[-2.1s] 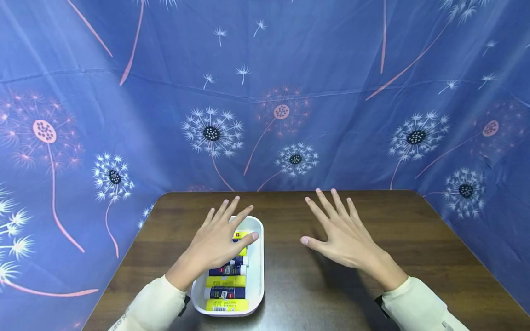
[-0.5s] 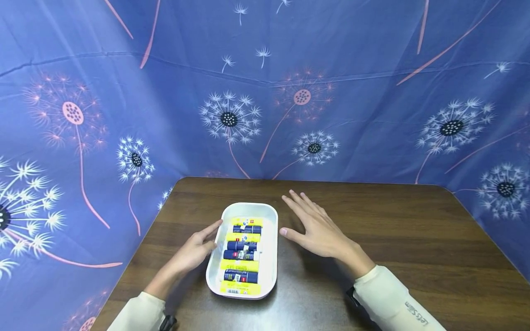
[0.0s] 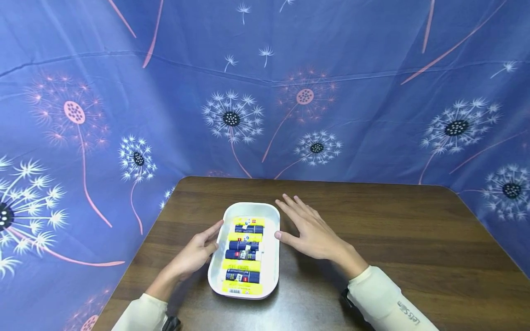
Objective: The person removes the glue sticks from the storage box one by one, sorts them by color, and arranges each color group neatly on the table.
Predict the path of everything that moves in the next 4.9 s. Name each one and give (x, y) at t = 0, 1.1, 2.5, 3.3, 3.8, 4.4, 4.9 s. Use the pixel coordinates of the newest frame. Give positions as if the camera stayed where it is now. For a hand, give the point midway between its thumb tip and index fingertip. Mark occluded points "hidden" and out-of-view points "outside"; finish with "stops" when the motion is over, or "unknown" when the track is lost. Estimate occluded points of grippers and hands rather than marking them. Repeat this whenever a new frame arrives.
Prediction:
yellow glue stick: (249, 222) (249, 222) (253, 204) (305, 216) (301, 220) stops

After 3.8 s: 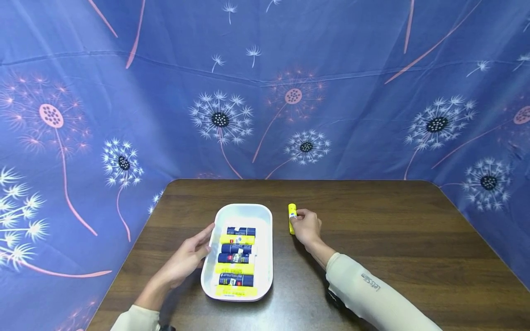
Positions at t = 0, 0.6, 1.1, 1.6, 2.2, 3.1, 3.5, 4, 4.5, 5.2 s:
right hand: (299, 217) (297, 217) (297, 217) (298, 216) (280, 195) (241, 221) (240, 226) (239, 234) (237, 232) (233, 220)

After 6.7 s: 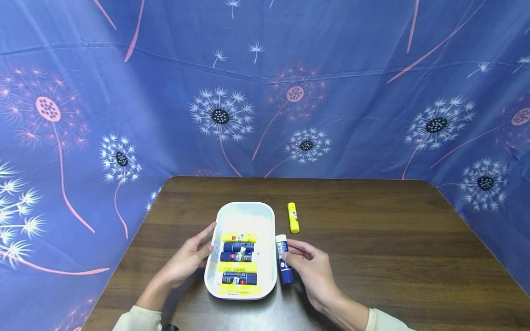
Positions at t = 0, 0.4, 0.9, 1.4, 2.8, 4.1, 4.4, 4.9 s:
navy blue glue stick: (284, 259) (295, 268) (295, 272) (296, 274) (301, 277) stops
right hand: (288, 249) (301, 260) (300, 265) (300, 265) (302, 218) (240, 215) (236, 227) (240, 234)

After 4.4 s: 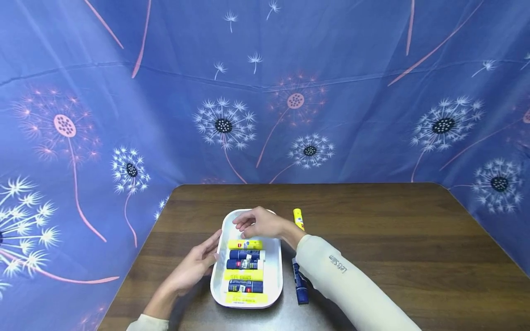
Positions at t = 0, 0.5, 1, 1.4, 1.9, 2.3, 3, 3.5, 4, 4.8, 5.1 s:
yellow glue stick: (245, 245) (245, 245) (243, 244) (244, 244) (244, 244) (241, 235) (285, 200) (316, 213) (322, 222) stops
right hand: (241, 233) (245, 239) (243, 246) (243, 246) (243, 245) (241, 236) (289, 195) (321, 208) (328, 219) stops

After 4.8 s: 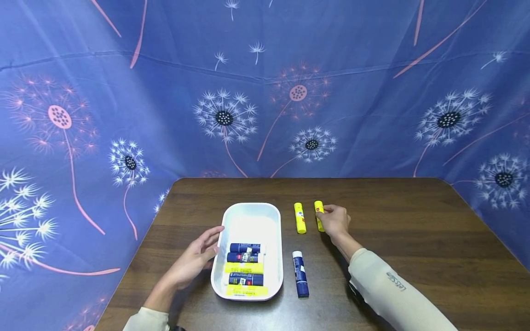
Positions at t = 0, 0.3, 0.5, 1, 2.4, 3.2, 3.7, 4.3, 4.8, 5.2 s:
navy blue glue stick: (248, 248) (248, 248) (248, 248) (248, 248) (248, 248) (248, 248) (247, 248) (247, 236) (261, 215) (281, 216)
right hand: (326, 212) (326, 212) (326, 212) (328, 210) (248, 231) (242, 247) (242, 250) (241, 237) (258, 210) (281, 206)

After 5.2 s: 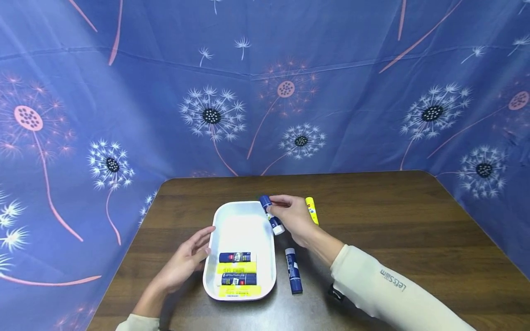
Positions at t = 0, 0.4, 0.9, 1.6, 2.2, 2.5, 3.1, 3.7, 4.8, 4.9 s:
navy blue glue stick: (272, 214) (286, 227) (310, 250) (314, 265) (313, 267) (314, 266) (313, 266) (309, 275) (309, 275) hidden
right hand: (272, 205) (290, 217) (316, 240) (319, 255) (318, 256) (318, 255) (319, 254) (306, 217) (235, 248) (235, 251)

